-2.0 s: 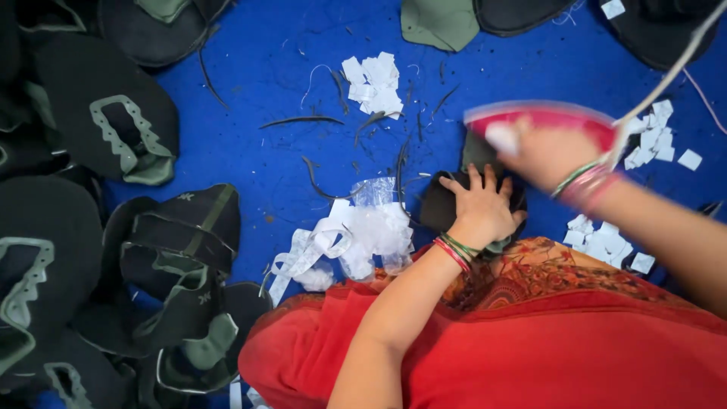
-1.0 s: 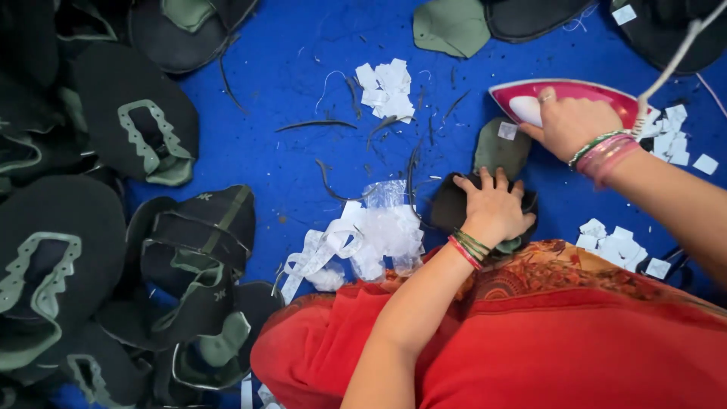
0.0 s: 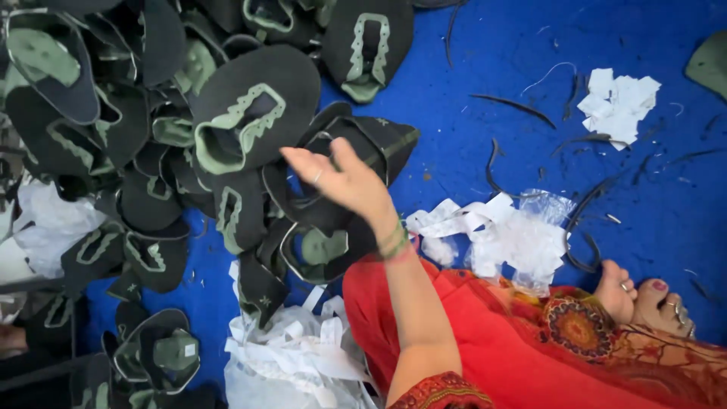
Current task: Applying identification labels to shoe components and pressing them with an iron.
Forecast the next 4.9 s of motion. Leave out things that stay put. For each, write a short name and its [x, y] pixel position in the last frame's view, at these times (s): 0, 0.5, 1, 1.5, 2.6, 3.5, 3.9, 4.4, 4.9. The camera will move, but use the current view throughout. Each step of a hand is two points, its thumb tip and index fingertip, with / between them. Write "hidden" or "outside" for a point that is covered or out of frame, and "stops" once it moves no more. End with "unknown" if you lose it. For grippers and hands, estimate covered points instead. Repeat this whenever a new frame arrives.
black shoe upper with green tongue: [377, 148] [370, 90] outside outside [659, 234] [670, 256] [669, 258] [667, 245] [669, 240]
left hand: [332, 152]/[287, 158] [366, 132]/[368, 117] [725, 128]/outside outside outside outside outside outside outside
right hand: [336, 148]/[296, 150] outside outside outside outside outside outside outside outside

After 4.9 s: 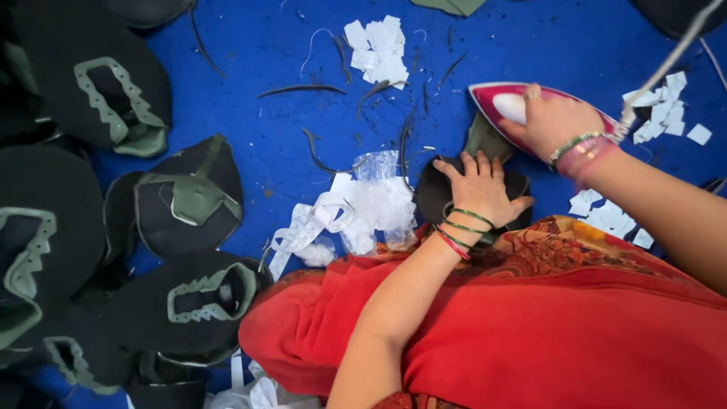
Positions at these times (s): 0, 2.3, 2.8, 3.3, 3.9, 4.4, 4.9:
pink and white electric iron: [540, 116] hidden [594, 67] stops
black shoe upper with green tongue: [187, 304] [189, 338] [397, 190] [504, 143] [487, 181] [484, 168] [478, 165]
left hand: [531, 203]/[492, 158] [228, 328]/[192, 312] [293, 123]/[288, 105] [479, 187]/[489, 162] [417, 168]/[421, 157] [413, 217]/[404, 207] [418, 143]/[427, 133]

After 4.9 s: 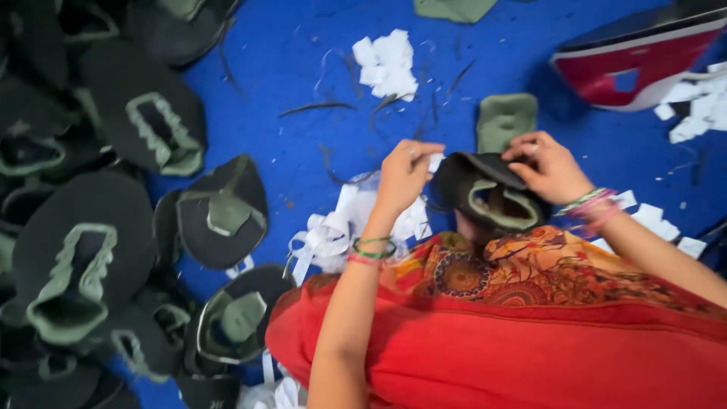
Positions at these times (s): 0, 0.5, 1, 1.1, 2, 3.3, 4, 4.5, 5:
black shoe upper with green tongue: [494, 182] [494, 182] [496, 186] [501, 185] [493, 191] [484, 189] [475, 175] [492, 177] [492, 176]
small white label: [436, 161] [504, 110] [500, 117] [503, 114] [498, 120] hidden hidden hidden hidden
small white label: hidden hidden hidden hidden hidden hidden [478, 117] [490, 112] [493, 114]
left hand: [429, 161]/[439, 151] [499, 104]/[503, 102] [479, 160]/[493, 121] [478, 158]/[495, 120] [486, 147]/[491, 127] [371, 42]/[370, 42] [469, 111]/[474, 106] [485, 109]/[483, 108] [477, 154]/[487, 114]
right hand: [508, 174]/[499, 162] [494, 176]/[507, 114] [515, 172]/[528, 125] [542, 150]/[563, 131] [541, 165]/[552, 150] [494, 197]/[509, 151] [480, 174]/[500, 128] [485, 177]/[508, 121] [485, 180]/[500, 114]

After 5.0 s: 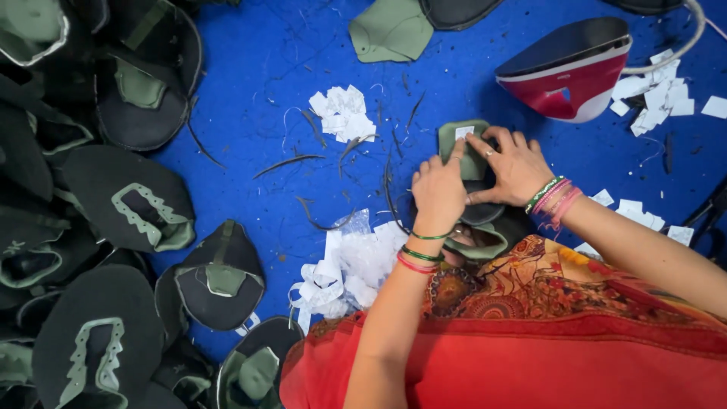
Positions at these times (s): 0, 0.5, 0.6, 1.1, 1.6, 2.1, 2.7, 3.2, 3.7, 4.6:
pink and white electric iron: [565, 72] [557, 69] [540, 42] [503, 125] [515, 106] [529, 97] [527, 103] [490, 106] [504, 110] hidden
black shoe upper with green tongue: [475, 199] [469, 197] [472, 193] [463, 198] [463, 178] [477, 188] [473, 191] [463, 184] [464, 188] [450, 224]
small white label: [465, 134] [465, 127] [468, 122] [471, 119] [474, 115] [474, 115] hidden hidden hidden hidden
left hand: [455, 179]/[456, 140] [452, 166]/[458, 133] [453, 162]/[458, 129] [492, 172]/[469, 158] [519, 199]/[489, 162] [527, 198]/[494, 156] [521, 192]/[487, 152] [513, 192]/[477, 150] [510, 199]/[478, 152] [394, 204]/[389, 177]
right hand: [469, 204]/[470, 137] [551, 100]/[578, 82] [539, 86]/[558, 70] [482, 141]/[499, 122] [501, 124]/[525, 106] [498, 121]/[533, 99] [496, 135]/[519, 110] [463, 121]/[483, 100] [470, 133]/[493, 112] [440, 190]/[435, 166]

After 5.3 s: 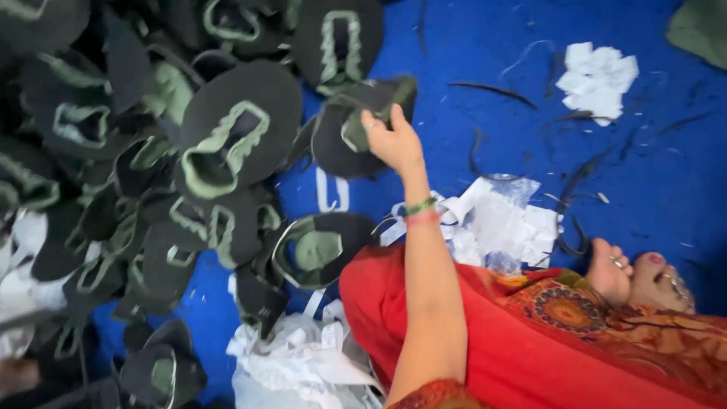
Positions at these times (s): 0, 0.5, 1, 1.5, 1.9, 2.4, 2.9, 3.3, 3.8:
black shoe upper with green tongue: [360, 127] [725, 153] [618, 269] [654, 245] [637, 246] [654, 247] [656, 255] [651, 256] [644, 237]
small white label: hidden hidden hidden hidden outside [723, 172] outside outside [718, 167]
left hand: [405, 110]/[375, 104] [663, 188]/[659, 144] [686, 197]/[678, 193] [714, 202]/outside [703, 250]/[691, 218] [714, 231]/[706, 176] [720, 236]/[716, 174] [710, 242]/[704, 177] [724, 288]/[685, 214]
right hand: [419, 117]/[424, 107] outside/[716, 167] outside/[726, 309] outside outside outside outside outside outside

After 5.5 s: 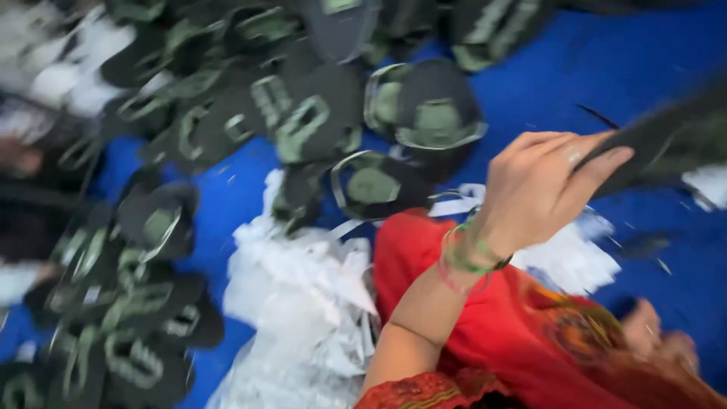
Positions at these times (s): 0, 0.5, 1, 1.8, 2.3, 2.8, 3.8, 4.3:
black shoe upper with green tongue: [440, 108] [445, 107] outside outside [713, 320] [692, 307] [709, 305] [710, 311]
left hand: [621, 180]/[609, 169] [477, 161]/[472, 142] outside outside outside [726, 321]/outside outside outside

